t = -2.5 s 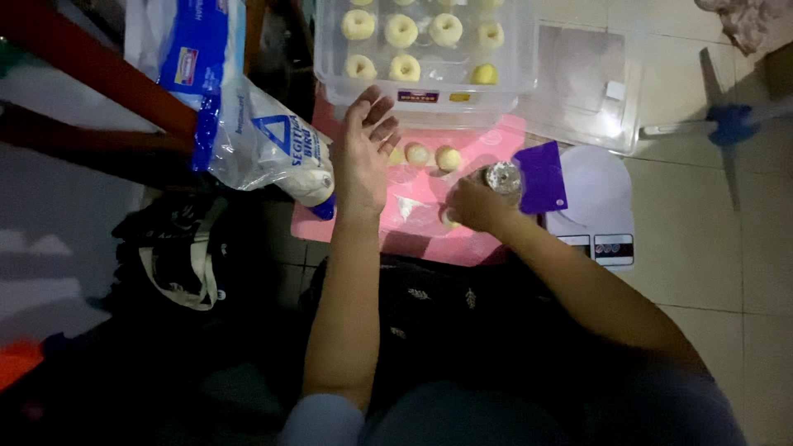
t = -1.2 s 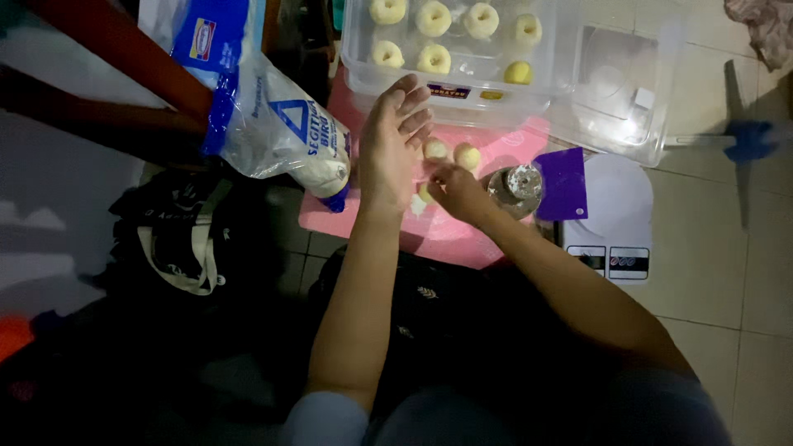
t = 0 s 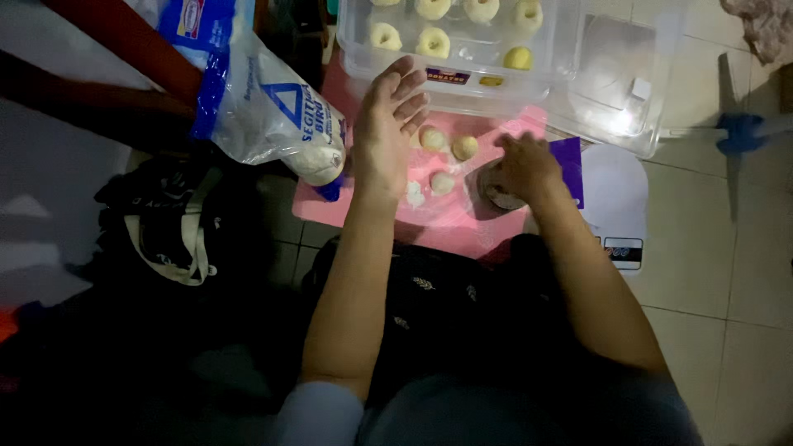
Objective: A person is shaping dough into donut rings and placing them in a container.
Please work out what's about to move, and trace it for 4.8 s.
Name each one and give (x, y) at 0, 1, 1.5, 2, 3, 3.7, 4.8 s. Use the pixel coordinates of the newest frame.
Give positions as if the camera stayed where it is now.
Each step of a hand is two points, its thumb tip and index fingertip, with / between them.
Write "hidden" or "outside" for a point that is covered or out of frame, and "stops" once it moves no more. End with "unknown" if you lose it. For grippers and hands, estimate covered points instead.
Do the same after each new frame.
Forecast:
small round metal press: (506, 181) (443, 174) (443, 181) (442, 183) (438, 178) (448, 182) (521, 177)
right hand: (499, 166)/(498, 146) (467, 183)/(435, 174) (452, 184)/(439, 172) (447, 193)/(434, 171) (442, 181)/(433, 170) (452, 200)/(442, 157) (432, 186)/(436, 167)

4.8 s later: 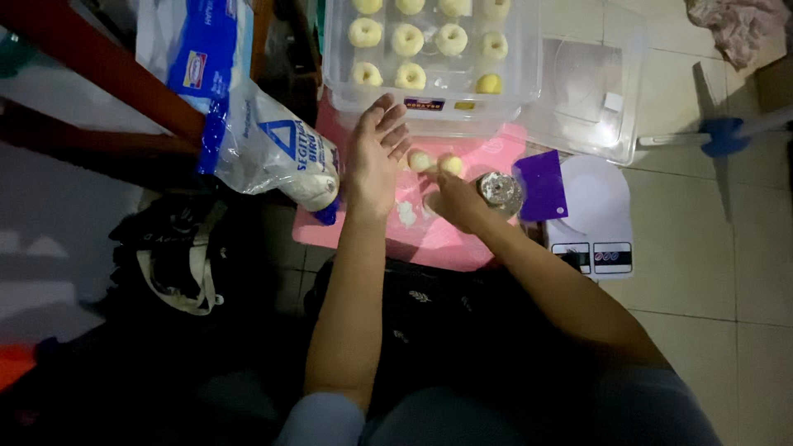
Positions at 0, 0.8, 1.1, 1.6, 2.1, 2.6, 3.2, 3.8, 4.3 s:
pale dough piece: (431, 204) (441, 172) (441, 175) (443, 178) (446, 177) (444, 169) (470, 167) (465, 147) (461, 144)
left hand: (379, 112)/(389, 99) (447, 178)/(436, 168) (446, 176)/(436, 166) (450, 181)/(443, 173) (448, 182)/(442, 172) (439, 164)/(440, 159) (470, 156)/(455, 138) (462, 170)/(452, 149) (477, 158)/(450, 145)
right hand: (422, 203)/(426, 186) (439, 172)/(437, 168) (453, 160)/(443, 163) (458, 163)/(449, 169) (470, 161)/(458, 157) (444, 175)/(444, 174) (465, 171)/(465, 179) (476, 153)/(462, 161) (476, 156)/(466, 152)

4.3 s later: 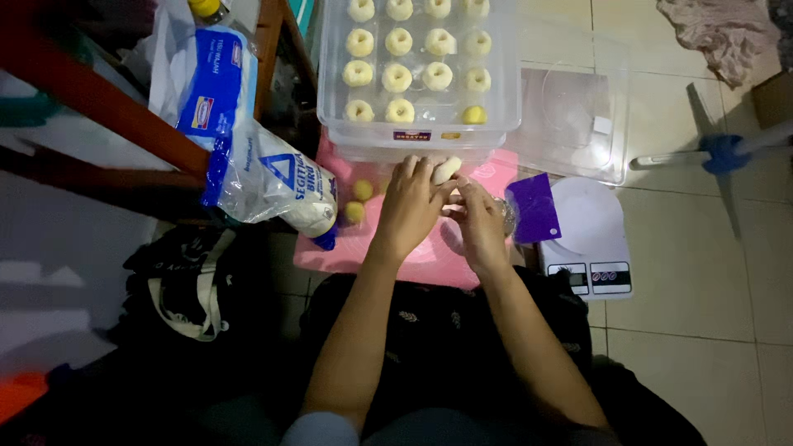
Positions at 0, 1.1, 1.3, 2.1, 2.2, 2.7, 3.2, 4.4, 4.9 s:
pale dough piece: (446, 170) (442, 188) (443, 186) (437, 191) (436, 191) (445, 192) (450, 182) (442, 111) (442, 111)
yellowish dough piece: (473, 115) (473, 115) (473, 115) (473, 115) (473, 115) (473, 115) (473, 115) hidden (413, 207)
left hand: (460, 183)/(435, 172) (415, 156)/(431, 166) (411, 152)/(418, 162) (420, 148)/(440, 161) (416, 157)/(416, 171) (401, 145)/(426, 175) (417, 143)/(425, 168) (366, 117)/(380, 127) (353, 116)/(369, 115)
right hand: (461, 181)/(454, 178) (503, 165)/(436, 183) (507, 164)/(437, 179) (479, 175)/(437, 203) (481, 170)/(429, 196) (443, 196)/(437, 195) (451, 188)/(457, 175) (464, 119)/(472, 111) (413, 217)/(411, 213)

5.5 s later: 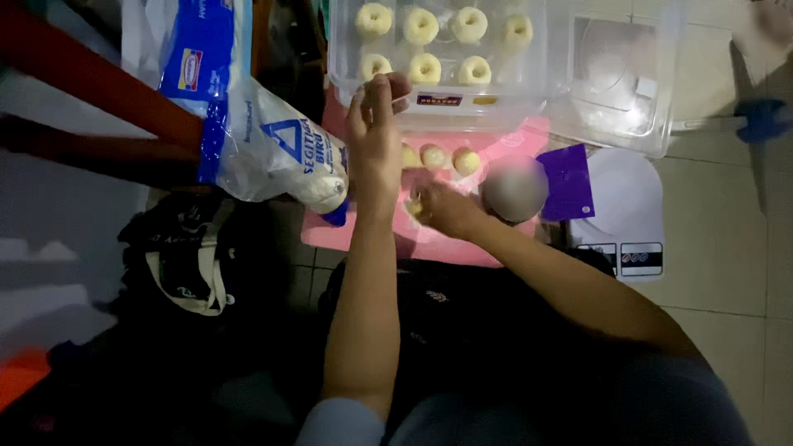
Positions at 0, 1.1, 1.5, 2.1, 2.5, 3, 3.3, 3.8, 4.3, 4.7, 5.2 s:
yellowish dough piece: (416, 207) (418, 209) (421, 205) (427, 199) (435, 202) (445, 206) stops
small round metal press: (515, 185) (515, 185) (515, 185) (515, 185) (515, 185) (515, 185) (515, 185) (455, 199) (446, 199) stops
left hand: (379, 82)/(392, 82) (379, 104)/(401, 96) (380, 107)/(402, 100) (384, 102)/(402, 96) (389, 101)/(405, 95) (389, 100)/(410, 93) (386, 100)/(407, 97) (403, 101)/(419, 96) (400, 101)/(420, 97) stops
right hand: (413, 212)/(415, 201) (432, 205)/(422, 203) (429, 207)/(408, 198) (427, 191)/(423, 188) (439, 194)/(427, 182) (445, 198)/(459, 193) (512, 181)/(521, 155) (458, 213)/(451, 179) (460, 202)/(441, 182) (462, 208)/(433, 196) (455, 216)/(443, 188)

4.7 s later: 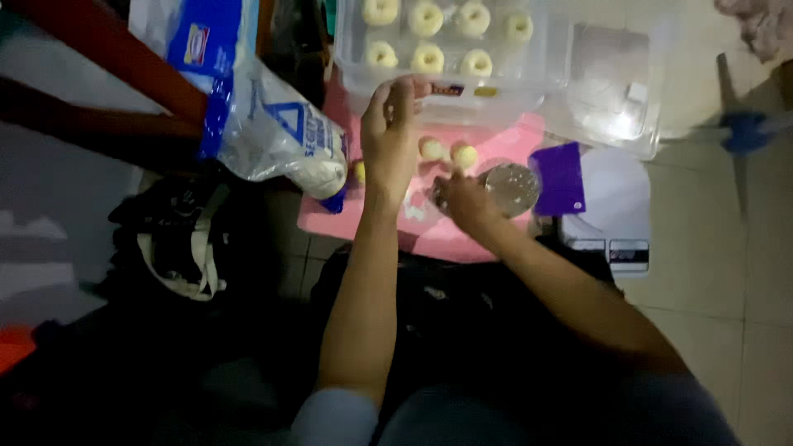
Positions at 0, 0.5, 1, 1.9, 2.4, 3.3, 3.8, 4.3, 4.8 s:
yellowish dough piece: (444, 194) (444, 194) (444, 194) (444, 194) (444, 194) (444, 194) (444, 194) (443, 196) (460, 152)
small round metal press: (445, 196) (445, 189) (445, 187) (444, 190) (450, 185) (445, 186) (516, 175) (521, 179) hidden
left hand: (403, 82)/(424, 85) (403, 78)/(422, 79) (409, 81)/(426, 83) (407, 78)/(425, 79) (412, 80)/(430, 84) (408, 79)/(425, 79) (407, 74)/(427, 77) (464, 112)/(453, 118) (470, 164)/(462, 139)
right hand: (459, 198)/(431, 184) (453, 203)/(442, 176) (439, 193)/(437, 178) (446, 199)/(436, 180) (457, 188)/(451, 178) (453, 195)/(438, 174) (473, 198)/(481, 193) (444, 212)/(446, 196) (480, 163)/(480, 137)

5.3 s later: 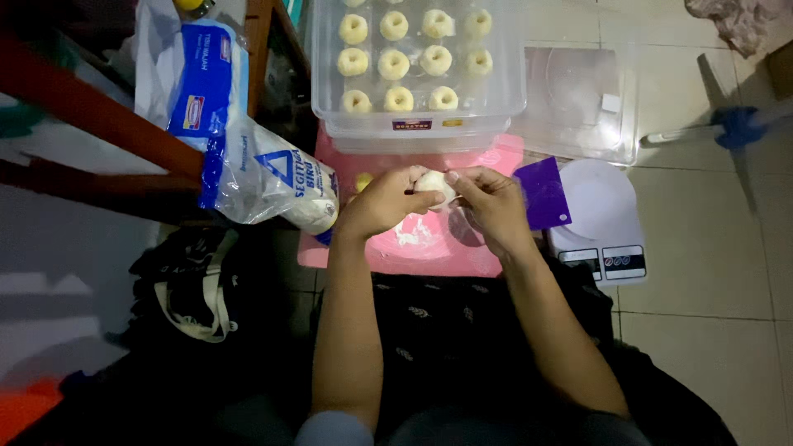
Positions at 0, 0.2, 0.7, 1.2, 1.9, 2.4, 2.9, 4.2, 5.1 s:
yellowish dough piece: (435, 188) (436, 189) (430, 187) (440, 202) (438, 196) (435, 154) (440, 158) (483, 150) (471, 148)
left hand: (443, 198)/(439, 179) (440, 200)/(437, 178) (437, 199)/(431, 180) (453, 214)/(435, 218) (452, 192)/(445, 194) (435, 147)/(433, 152) (442, 145)/(443, 153) (483, 173)/(466, 153) (480, 161)/(455, 157)
right hand: (449, 179)/(448, 179) (450, 173)/(448, 173) (463, 171)/(449, 168) (445, 190)/(446, 181) (464, 178)/(446, 179) (439, 184)/(441, 177) (451, 176)/(451, 177) (485, 151)/(477, 161) (495, 160)/(476, 149)

